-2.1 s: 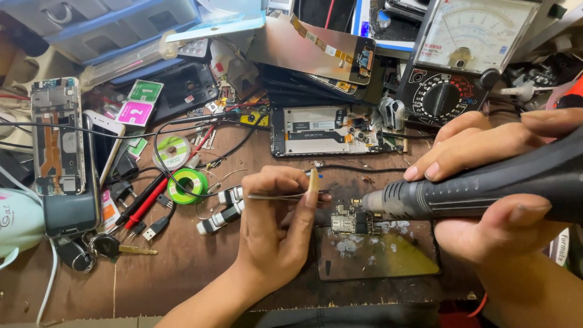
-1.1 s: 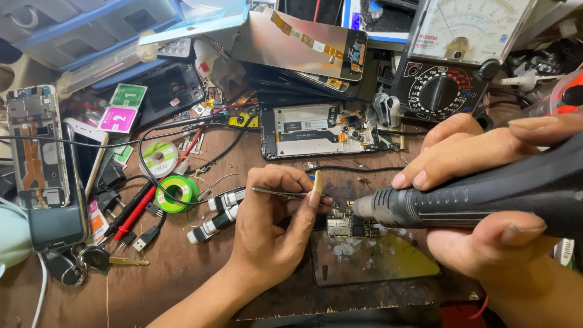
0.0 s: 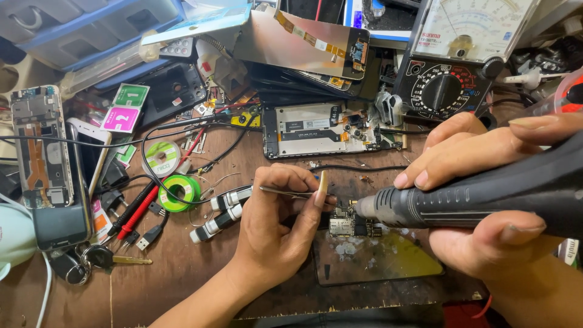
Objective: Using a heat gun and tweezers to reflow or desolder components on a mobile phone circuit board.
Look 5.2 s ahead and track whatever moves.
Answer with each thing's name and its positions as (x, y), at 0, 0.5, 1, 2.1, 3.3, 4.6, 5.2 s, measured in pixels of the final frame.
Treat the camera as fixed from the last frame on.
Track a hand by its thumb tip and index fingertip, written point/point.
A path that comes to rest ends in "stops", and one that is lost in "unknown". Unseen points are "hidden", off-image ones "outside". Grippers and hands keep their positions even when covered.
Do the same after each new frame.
right hand: (529, 230)/(511, 131) (528, 232)/(514, 133) (525, 230)/(511, 132) (527, 231)/(513, 133) (527, 232)/(515, 134) (523, 233)/(511, 141) (515, 227)/(514, 137)

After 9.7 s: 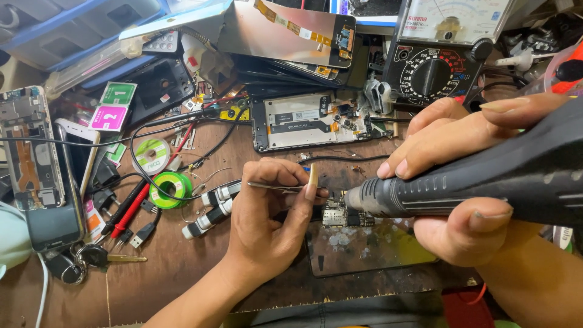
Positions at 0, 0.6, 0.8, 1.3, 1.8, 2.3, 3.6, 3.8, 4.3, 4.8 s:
right hand: (492, 210)/(493, 123) (501, 207)/(499, 118) (500, 208)/(497, 120) (505, 207)/(490, 118) (503, 208)/(497, 118) (502, 208)/(499, 119) (505, 211)/(498, 121) (504, 208)/(495, 119) (499, 203)/(497, 118) (498, 204)/(500, 114)

